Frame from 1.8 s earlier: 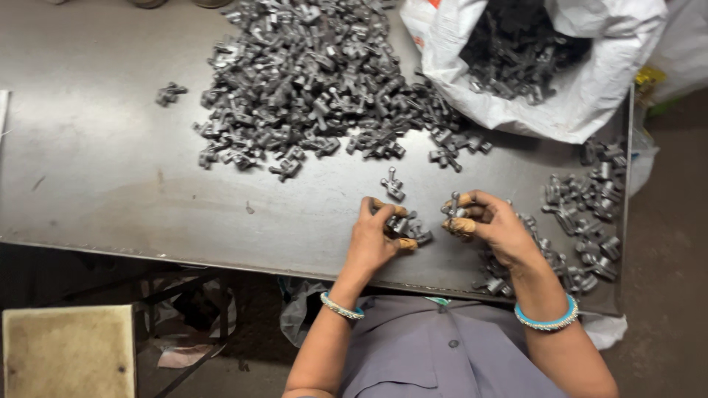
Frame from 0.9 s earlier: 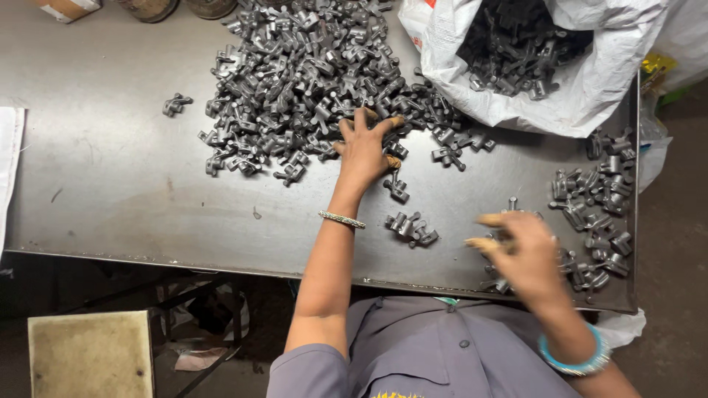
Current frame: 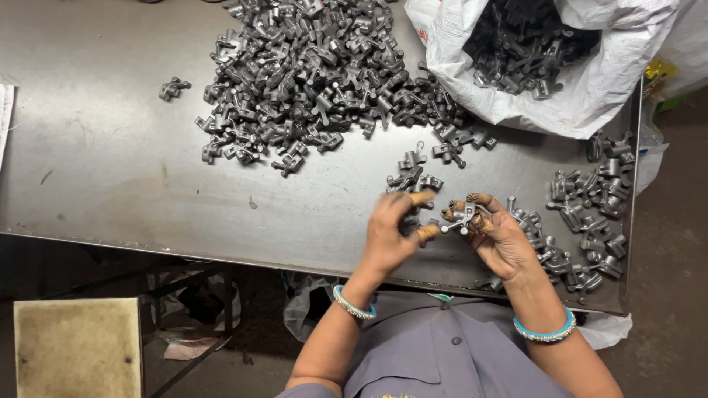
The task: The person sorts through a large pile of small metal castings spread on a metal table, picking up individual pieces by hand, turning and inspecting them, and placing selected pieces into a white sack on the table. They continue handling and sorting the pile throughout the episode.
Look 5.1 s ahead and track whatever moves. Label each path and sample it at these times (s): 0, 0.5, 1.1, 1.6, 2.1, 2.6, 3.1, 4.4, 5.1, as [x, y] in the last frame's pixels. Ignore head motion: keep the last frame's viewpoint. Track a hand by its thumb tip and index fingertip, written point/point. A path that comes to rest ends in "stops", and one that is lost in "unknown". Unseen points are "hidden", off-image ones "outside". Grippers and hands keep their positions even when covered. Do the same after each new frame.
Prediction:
small metal casting: [464, 219] [442, 228] hidden hidden hidden hidden hidden hidden hidden
small metal casting: [401, 189] [401, 189] [410, 197] [442, 222] [443, 203] [525, 243] [500, 240] hidden hidden
left hand: [428, 229]/[428, 196] [416, 236]/[423, 225] [405, 212]/[395, 188] [430, 216]/[427, 202] [425, 219]/[414, 206] [393, 198]/[393, 183] [389, 195]/[383, 176] [401, 188]/[376, 163] [412, 214]/[413, 208]
right hand: [484, 221]/[474, 199] [454, 217]/[459, 218] [438, 191]/[430, 173] [457, 218]/[451, 209] [464, 203]/[461, 191] [540, 254]/[541, 235] [505, 226]/[521, 209] [496, 146]/[499, 126] [433, 244]/[444, 204]

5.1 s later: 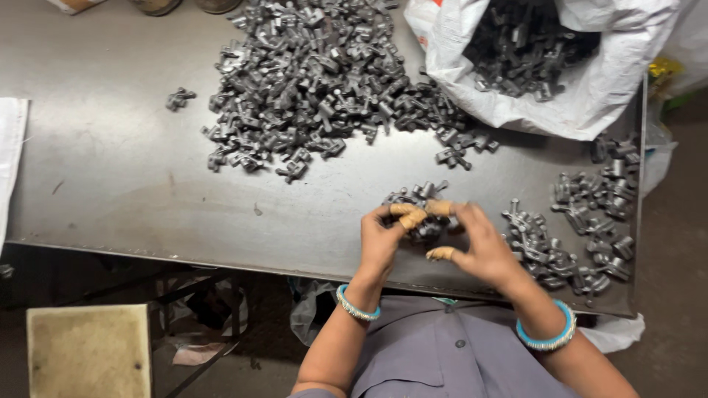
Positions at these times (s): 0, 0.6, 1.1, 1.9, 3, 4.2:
small metal casting: [429, 227] [518, 208] stops
small metal casting: hidden hidden [417, 207] [450, 225] hidden hidden
left hand: [416, 218]/[417, 211] [402, 209]/[395, 190] [414, 242]/[379, 191] [416, 229]/[399, 188] [423, 237]/[429, 215] [398, 234]/[396, 214]
right hand: [438, 247]/[448, 208] [527, 213]/[536, 197] [426, 197]/[416, 185] [462, 219]/[453, 211] [454, 251]/[450, 230] [425, 244]/[411, 224]

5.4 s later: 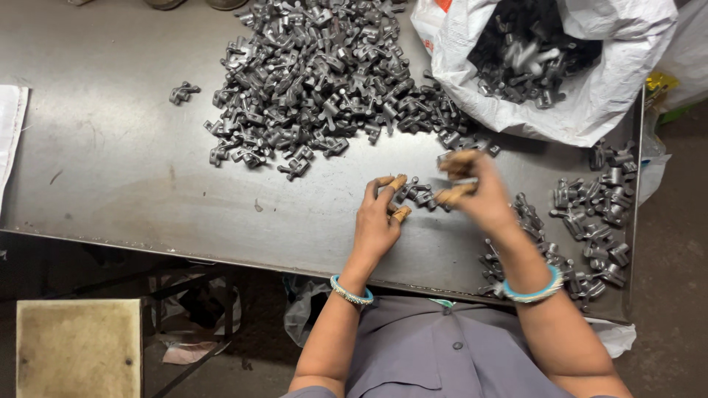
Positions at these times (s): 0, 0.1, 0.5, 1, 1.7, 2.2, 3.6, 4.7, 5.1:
small metal casting: hidden hidden [416, 212] [426, 215] [408, 215] [439, 220] hidden hidden hidden
large handful of metal castings: hidden hidden hidden hidden hidden [363, 120] [354, 167] [405, 203] [395, 194]
small metal casting: hidden hidden hidden hidden hidden hidden hidden [466, 208] [460, 222]
left hand: [403, 211]/[403, 181] [400, 210]/[407, 179] [414, 228]/[418, 200] [427, 235]/[428, 227] [398, 217]/[397, 197] [425, 226]/[426, 217] [369, 192]/[346, 152] [431, 240]/[412, 193] [438, 235]/[432, 202]
right hand: [438, 197]/[450, 161] [428, 214]/[434, 181] [441, 236]/[439, 205] [457, 225]/[452, 221] [435, 230]/[413, 209] [451, 215]/[448, 208] [364, 178]/[371, 149] [471, 214]/[467, 196] [489, 227]/[489, 209]

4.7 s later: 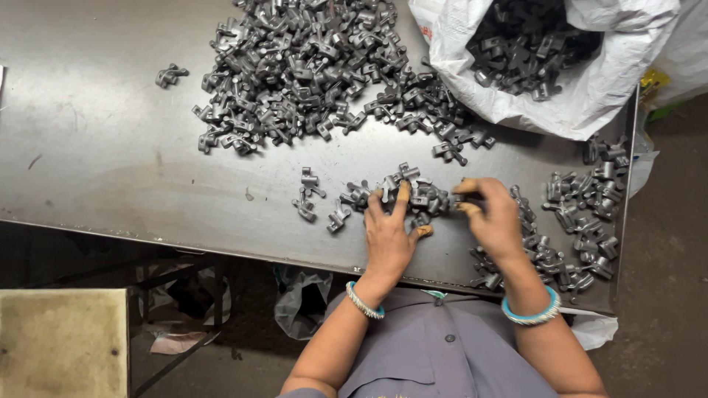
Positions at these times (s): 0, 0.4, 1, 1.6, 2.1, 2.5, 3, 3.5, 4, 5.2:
large handful of metal castings: [398, 195] [385, 186] stops
small metal casting: [459, 200] [453, 214] [462, 217] hidden hidden hidden hidden hidden hidden hidden
small metal casting: hidden hidden hidden [429, 211] [442, 227] [516, 78] hidden hidden hidden hidden
small metal casting: hidden hidden hidden hidden hidden hidden [420, 191] [443, 183] hidden hidden
left hand: [424, 232]/[405, 184] [431, 226]/[426, 194] [416, 235]/[412, 231] [413, 223]/[406, 199] [422, 229]/[425, 213] [416, 224]/[411, 207] [418, 195]/[406, 178] [426, 175]/[429, 168] [428, 181]/[429, 181] [418, 226]/[423, 211]
right hand: [463, 206]/[461, 188] [482, 220]/[482, 202] [472, 211]/[472, 198] [444, 222]/[447, 210] [457, 230]/[448, 222] [459, 179]/[474, 148] [431, 191]/[435, 170] [435, 176]/[447, 155] [472, 151]/[486, 116] [457, 219]/[449, 213]

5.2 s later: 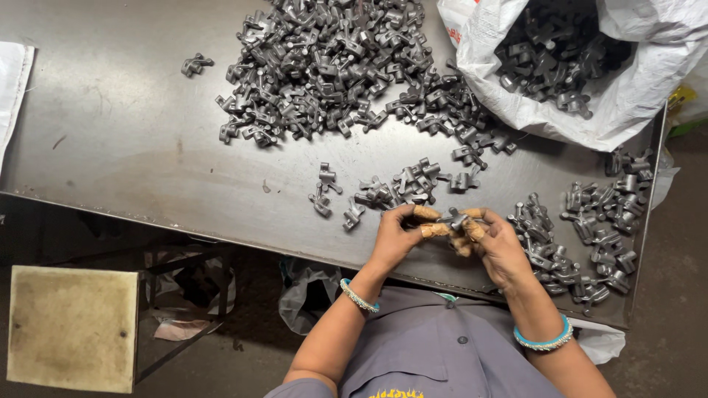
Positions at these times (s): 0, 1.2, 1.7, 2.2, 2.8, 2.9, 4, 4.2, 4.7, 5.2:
small metal casting: [461, 180] [457, 217] [453, 222] [465, 199] [463, 212] [455, 220] hidden hidden hidden hidden
small metal casting: hidden hidden hidden hidden hidden hidden [460, 227] [454, 229] [446, 214] hidden
left hand: [431, 228]/[437, 214] [435, 225]/[439, 207] [422, 225]/[425, 207] [414, 221]/[420, 200] [416, 219]/[418, 198] [412, 220]/[414, 194] [415, 218]/[406, 183] [417, 227]/[404, 189] [372, 233]/[350, 190] [386, 224]/[367, 189]
right hand: [471, 224]/[462, 217] [481, 220]/[476, 204] [458, 211]/[456, 207] [475, 204]/[487, 188] [470, 221]/[478, 204] [466, 228]/[461, 211] [473, 231]/[463, 218] [470, 231]/[455, 220] [450, 237]/[446, 212] [447, 203]/[428, 183]

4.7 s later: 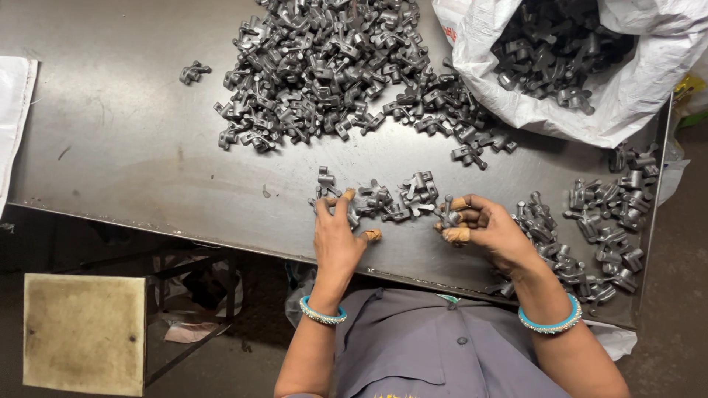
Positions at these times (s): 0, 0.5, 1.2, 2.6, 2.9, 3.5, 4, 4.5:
large handful of metal castings: [396, 199] [395, 197] [413, 188] [413, 180] stops
small metal casting: hidden [425, 190] [451, 228] hidden hidden hidden hidden hidden
small metal casting: hidden hidden hidden [437, 239] [458, 227] [491, 197] hidden hidden
small metal casting: hidden hidden hidden [420, 210] [422, 210] [447, 215] [441, 216] [446, 220]
left hand: [374, 235]/[350, 193] [387, 225]/[368, 190] [411, 216]/[398, 182] [410, 222]/[416, 203] [421, 219]/[421, 201] [443, 226]/[445, 209] [419, 224]/[413, 194] [435, 216]/[428, 189]
right hand: [452, 237]/[448, 212] [449, 203]/[429, 184] [454, 241]/[465, 220] [448, 255]/[435, 230] [458, 239]/[459, 218] [497, 204]/[496, 181] [447, 227]/[454, 204] [457, 215]/[455, 203]

